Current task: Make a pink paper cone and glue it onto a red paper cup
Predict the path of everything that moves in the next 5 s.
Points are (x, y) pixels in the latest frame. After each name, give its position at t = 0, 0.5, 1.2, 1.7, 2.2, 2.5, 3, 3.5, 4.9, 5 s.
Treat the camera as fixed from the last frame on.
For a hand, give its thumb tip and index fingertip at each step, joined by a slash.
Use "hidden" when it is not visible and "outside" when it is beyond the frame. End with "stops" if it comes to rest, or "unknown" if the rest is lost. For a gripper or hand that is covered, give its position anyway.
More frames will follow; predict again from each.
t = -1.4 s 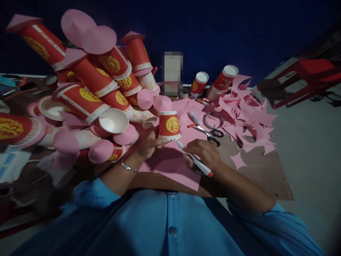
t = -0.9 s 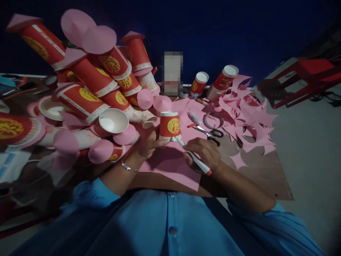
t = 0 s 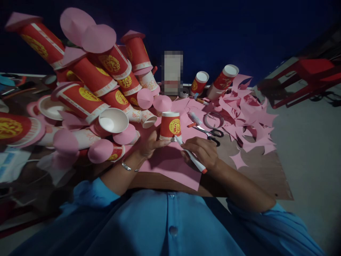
white glue pen with red end: (192, 156) (193, 158) (197, 158) (195, 155) (194, 155) (194, 155) (195, 155) (197, 158) (192, 143) (192, 142)
left hand: (171, 141)/(174, 125) (171, 141)/(173, 126) (171, 142)/(172, 127) (171, 142)/(173, 125) (171, 142)/(174, 127) (172, 143)/(177, 129) (172, 143)/(175, 126) (174, 143)/(172, 128) (166, 131)/(173, 121) (166, 132)/(174, 122)
right hand: (182, 150)/(181, 148) (183, 152)/(181, 151) (186, 151)/(184, 151) (185, 149)/(183, 149) (184, 150)/(183, 148) (184, 150)/(183, 148) (186, 149)/(184, 148) (186, 151)/(185, 150) (184, 141)/(181, 136) (184, 142)/(180, 136)

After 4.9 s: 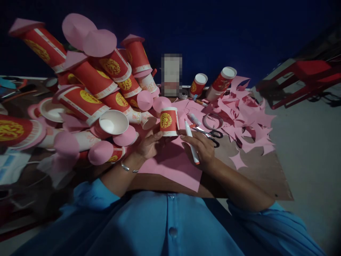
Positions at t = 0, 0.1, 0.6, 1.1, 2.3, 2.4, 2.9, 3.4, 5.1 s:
red paper cup with gold emblem: (169, 122) (169, 122) (168, 125) (169, 126) (170, 127) (171, 127) (171, 128) (172, 128) hidden
white glue pen with red end: (192, 144) (192, 143) (197, 153) (191, 157) (194, 157) (193, 157) (192, 157) (192, 156) (194, 158)
left hand: (165, 132)/(172, 122) (166, 133)/(174, 123) (168, 140)/(170, 126) (173, 141)/(171, 124) (174, 143)/(172, 124) stops
right hand: (184, 142)/(181, 137) (184, 143)/(179, 138) (186, 150)/(183, 140) (182, 151)/(181, 150) (185, 151)/(183, 152) (184, 151)/(183, 151) (183, 151)/(182, 151) (184, 149)/(182, 150) (186, 152)/(183, 152)

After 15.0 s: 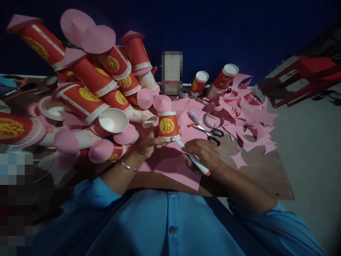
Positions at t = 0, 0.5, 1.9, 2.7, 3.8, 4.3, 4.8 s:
white glue pen with red end: (193, 158) (194, 159) (195, 157) (196, 154) (194, 151) (194, 150) (201, 136)
left hand: (168, 141)/(172, 128) (169, 143)/(172, 129) (172, 144)/(176, 131) (165, 140)/(170, 123) (156, 128)/(169, 120) (158, 129)/(170, 119) (163, 132)/(168, 118)
right hand: (182, 154)/(181, 151) (183, 154)/(182, 153) (184, 150)/(184, 150) (186, 151)/(184, 147) (185, 146)/(184, 145) (184, 146)/(183, 142) (191, 135)/(191, 128)

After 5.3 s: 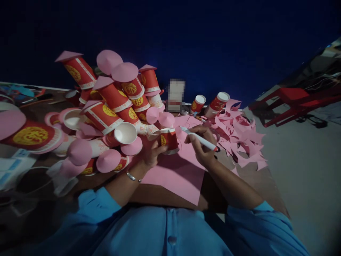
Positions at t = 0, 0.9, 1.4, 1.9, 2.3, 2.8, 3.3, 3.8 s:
white glue pen with red end: (200, 139) (184, 152) (187, 151) (191, 148) (193, 148) (193, 150) (182, 162) (181, 158)
left hand: (169, 146)/(169, 136) (174, 150)/(171, 136) (169, 149)/(170, 139) (168, 148)/(172, 136) (168, 147)/(172, 135) (166, 146)/(171, 134) (171, 150)/(170, 142) (175, 151)/(174, 140)
right hand: (190, 136)/(190, 134) (175, 147)/(173, 147) (178, 144)/(177, 145) (181, 142)/(180, 142) (182, 141)/(181, 141) (182, 145)/(182, 147) (174, 154)/(172, 155) (173, 150)/(173, 152)

